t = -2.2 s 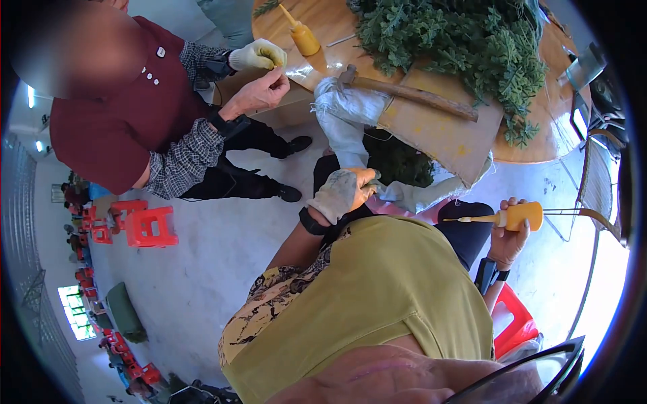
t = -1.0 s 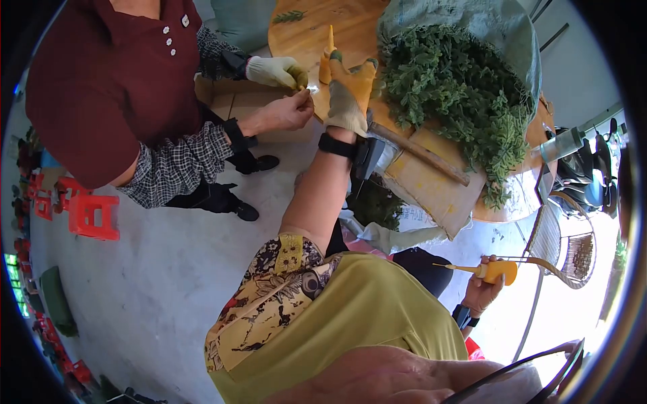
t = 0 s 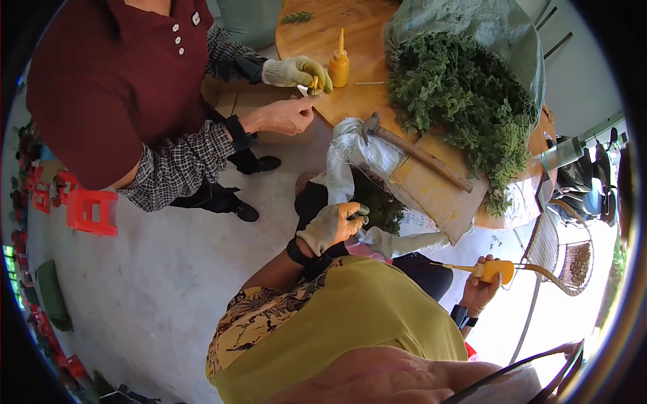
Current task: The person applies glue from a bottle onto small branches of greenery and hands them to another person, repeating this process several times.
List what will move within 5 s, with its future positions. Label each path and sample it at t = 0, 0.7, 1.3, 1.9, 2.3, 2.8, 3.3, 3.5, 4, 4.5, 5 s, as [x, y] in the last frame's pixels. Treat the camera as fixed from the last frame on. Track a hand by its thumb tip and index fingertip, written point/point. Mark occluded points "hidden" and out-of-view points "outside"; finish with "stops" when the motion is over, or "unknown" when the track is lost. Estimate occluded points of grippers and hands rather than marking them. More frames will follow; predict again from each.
yellow glue bottle with needle tip: [493, 271] [491, 274] [491, 281] [495, 285] [495, 287] [508, 280] [507, 263] [503, 263] [499, 263] stops
green foliage sprig: hidden hidden hidden hidden [431, 77] [446, 215] [436, 243] [435, 242] [433, 242] [428, 240] [422, 236]
left hand: [361, 221]/[364, 212] [362, 225]/[364, 217] [403, 211]/[404, 205] [443, 99]/[425, 73] [439, 78]/[427, 69] [447, 197]/[447, 202] [437, 233]/[438, 236] [438, 231]/[438, 234] [434, 230]/[435, 233] [426, 229]/[426, 231] [420, 224]/[424, 224]
right hand: [498, 272]/[495, 259] [497, 275]/[493, 261] [496, 284]/[495, 271] [498, 287]/[497, 274] [498, 289]/[496, 277] [512, 284]/[510, 268] [514, 266]/[503, 246] [509, 266]/[500, 248] [504, 266]/[497, 249] stops

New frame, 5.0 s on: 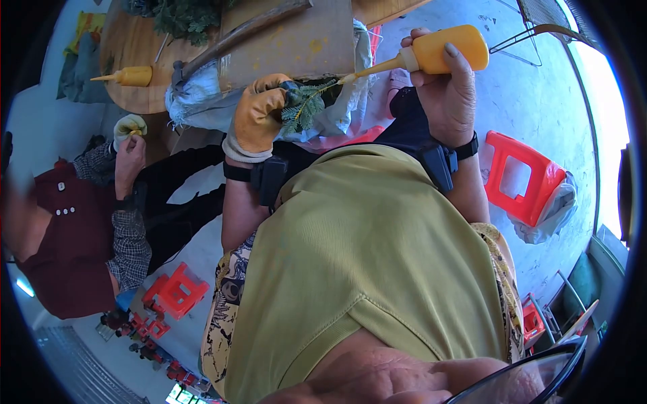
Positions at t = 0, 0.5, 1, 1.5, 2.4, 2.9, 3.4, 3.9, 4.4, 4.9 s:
yellow glue bottle with needle tip: [445, 50] [452, 51] [469, 58] [494, 84] [516, 91] [536, 113] [537, 117] [509, 107] [515, 106] [530, 117]
green foliage sprig: [303, 105] [294, 116] hidden hidden hidden hidden hidden hidden hidden hidden
left hand: [282, 99]/[292, 91] [274, 111]/[285, 105] [311, 130]/[304, 107] [342, 128]/[331, 114] [338, 118]/[336, 114] unknown
right hand: [450, 47]/[425, 32] [455, 46]/[428, 34] [474, 54]/[454, 41] [500, 80]/[483, 67] [522, 90]/[509, 76] [543, 112]/[532, 97] [544, 115]/[529, 97] [519, 106]/[498, 84] [524, 103]/[505, 84] [537, 112]/[522, 93]

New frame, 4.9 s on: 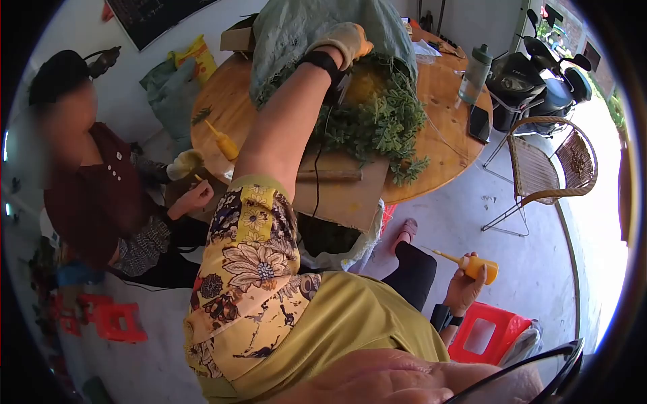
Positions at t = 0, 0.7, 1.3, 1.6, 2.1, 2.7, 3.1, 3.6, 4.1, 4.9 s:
yellow glue bottle with needle tip: [479, 269] [457, 251] [464, 255] [458, 244] [427, 208] [410, 207] [413, 211] [415, 214] stops
green foliage sprig: hidden hidden [350, 124] [325, 171] [321, 209] [325, 211] [322, 209] [321, 207] [337, 208] [333, 214]
grey-green woven sack: [323, 25] [248, 93] stops
left hand: [364, 44]/[358, 41] [369, 109]/[355, 98] [343, 125]/[345, 125] [313, 179]/[315, 172] [316, 220]/[312, 209] [320, 221]/[317, 208] [317, 219]/[313, 211] [310, 216]/[305, 205] [319, 215]/[315, 198] [316, 211]/[317, 194]
right hand: [485, 264]/[477, 253] [463, 249]/[453, 241] [470, 252]/[461, 244] [464, 241]/[454, 232] [435, 209]/[419, 192] [414, 206]/[400, 192] [416, 208]/[403, 196] [418, 211]/[406, 199] stops

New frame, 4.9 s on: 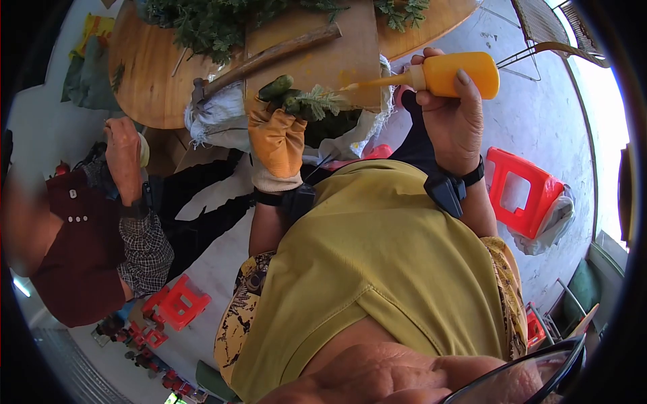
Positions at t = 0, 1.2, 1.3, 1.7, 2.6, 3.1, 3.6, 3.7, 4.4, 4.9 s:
yellow glue bottle with needle tip: [456, 75] [445, 77] [445, 78] [446, 77] [452, 81] [467, 81] [475, 85] [476, 87] [486, 100] [504, 107]
green foliage sprig: [316, 102] [315, 112] [314, 112] [314, 112] [321, 125] hidden hidden hidden hidden hidden
left hand: [290, 109]/[281, 84] [288, 114]/[278, 97] [289, 114]/[279, 97] [287, 118]/[278, 101] [276, 124]/[270, 109] [291, 146]/[294, 137] [284, 156]/[289, 154] [286, 157]/[291, 154] [235, 45]/[227, 37] outside
right hand: [461, 71]/[432, 50] [451, 73]/[422, 58] [451, 73]/[421, 58] [455, 73]/[421, 57] [460, 80]/[431, 63] [474, 80]/[450, 60] [484, 84]/[461, 64] [484, 84]/[460, 64] [495, 98]/[469, 78] [512, 106]/[491, 86]

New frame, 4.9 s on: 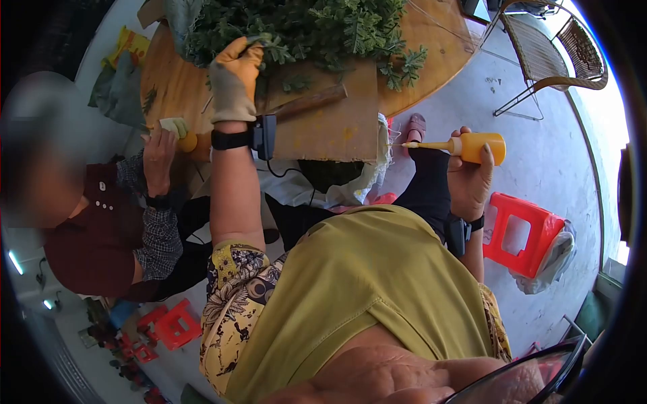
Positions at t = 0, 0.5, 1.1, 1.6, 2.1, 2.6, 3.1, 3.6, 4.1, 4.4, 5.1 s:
yellow glue bottle with needle tip: [479, 147] [469, 139] [447, 116] [418, 119] [407, 122] [423, 127] [438, 135] [458, 136] [464, 135] [472, 136] [448, 124]
green foliage sprig: [269, 46] [298, 112] [319, 132] [329, 144] [327, 147] [331, 149] [333, 150] [329, 168] hidden hidden hidden
green foliage sprig: [295, 84] [295, 84] [295, 84] [295, 84] [295, 84] [295, 84] [295, 84] [295, 84] [295, 84] [301, 81] [322, 130]
left hand: [256, 46]/[255, 43] [265, 112]/[267, 102] [296, 137]/[294, 125] [308, 157]/[308, 147] [309, 161]/[308, 151] [309, 160]/[310, 151] [309, 159]/[309, 150] [293, 170]/[294, 158] [283, 103]/[281, 91] [297, 84]/[292, 70] [310, 138]/[309, 126]
right hand: [486, 145]/[468, 130] [477, 138]/[460, 121] [453, 114]/[433, 99] [421, 116]/[402, 105] [407, 120]/[393, 109] [422, 122]/[409, 112] [437, 131]/[426, 120] [461, 131]/[444, 118] [468, 131]/[452, 118] [476, 130]/[460, 118] [455, 120]/[433, 106]

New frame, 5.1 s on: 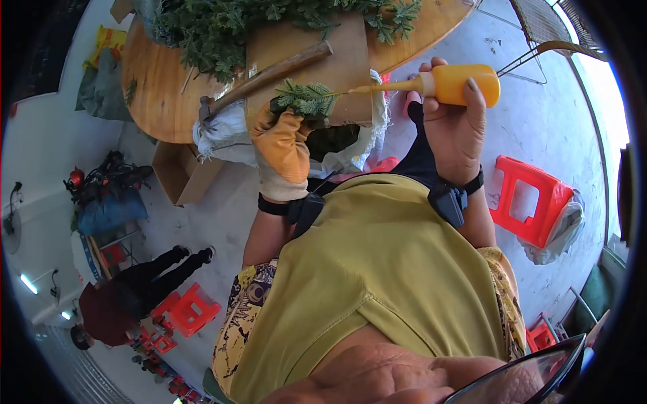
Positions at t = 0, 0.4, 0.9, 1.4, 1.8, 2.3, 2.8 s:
yellow glue bottle with needle tip: [461, 85] [438, 82] [435, 82] [452, 89] [458, 93] [477, 101] [484, 122]
green foliage sprig: [305, 98] [313, 101] [313, 98] [316, 96] [315, 98] [313, 109] hidden
left hand: [292, 109]/[290, 95] [305, 111]/[301, 99] [306, 110]/[302, 99] [305, 110]/[302, 99] [305, 110]/[301, 100] [297, 120]/[294, 110] [293, 160]/[292, 149]
right hand: [470, 80]/[442, 62] [444, 77]/[417, 62] [440, 77]/[415, 62] [454, 83]/[433, 68] [460, 87]/[442, 72] [481, 96]/[461, 81] [491, 118]/[473, 102]

